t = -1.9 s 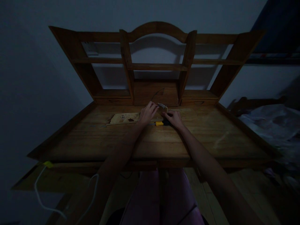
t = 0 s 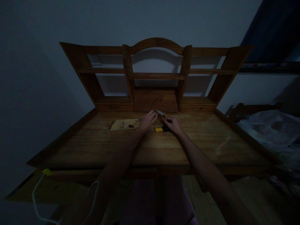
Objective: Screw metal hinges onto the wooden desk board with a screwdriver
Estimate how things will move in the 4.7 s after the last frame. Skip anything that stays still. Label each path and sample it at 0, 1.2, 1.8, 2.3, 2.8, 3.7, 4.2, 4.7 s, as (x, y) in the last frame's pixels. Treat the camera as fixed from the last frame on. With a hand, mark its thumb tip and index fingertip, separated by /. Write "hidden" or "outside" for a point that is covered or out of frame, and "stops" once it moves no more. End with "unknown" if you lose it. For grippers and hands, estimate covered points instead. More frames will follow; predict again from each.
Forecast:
metal hinge: (160, 112) (160, 112) (160, 112) (159, 113) (159, 113) (155, 112) (119, 107) (111, 114)
left hand: (157, 115)/(157, 116) (156, 115)/(158, 114) (158, 116)/(158, 116) (157, 115)/(156, 117) (156, 115)/(159, 113) (154, 115)/(158, 113) (120, 108)/(122, 107) unknown

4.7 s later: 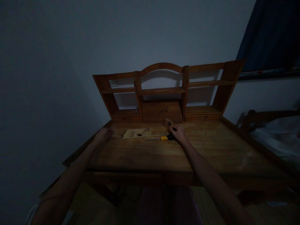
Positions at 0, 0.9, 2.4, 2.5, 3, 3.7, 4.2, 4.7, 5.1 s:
metal hinge: (123, 124) (111, 136) stops

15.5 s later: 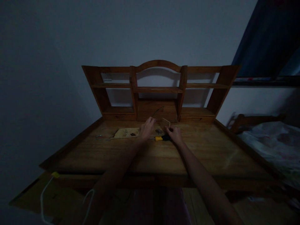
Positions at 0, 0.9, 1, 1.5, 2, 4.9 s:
small wooden block: (166, 124) (167, 125) (167, 125) (167, 125) (167, 125) (96, 142)
yellow and black screwdriver: (159, 138) (159, 138) (159, 138) (159, 138) (159, 138) (111, 137)
flat metal hinge plate: (158, 132) (158, 132) (158, 132) (160, 132) (155, 123) hidden
right hand: (166, 127)/(167, 130) (167, 127)/(167, 130) (167, 127)/(167, 130) (167, 127)/(167, 130) (167, 127)/(167, 130) (104, 135)/(111, 135)

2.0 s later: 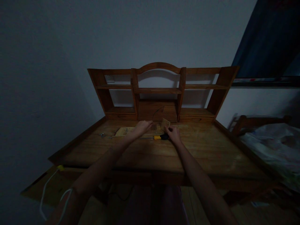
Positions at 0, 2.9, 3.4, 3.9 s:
small wooden block: (165, 124) (100, 139) (96, 143) (96, 143)
yellow and black screwdriver: (157, 137) (112, 136) (108, 137) (106, 138)
right hand: (166, 127)/(165, 129) (106, 133)/(112, 134) (106, 126)/(111, 124) (168, 126)/(169, 126)

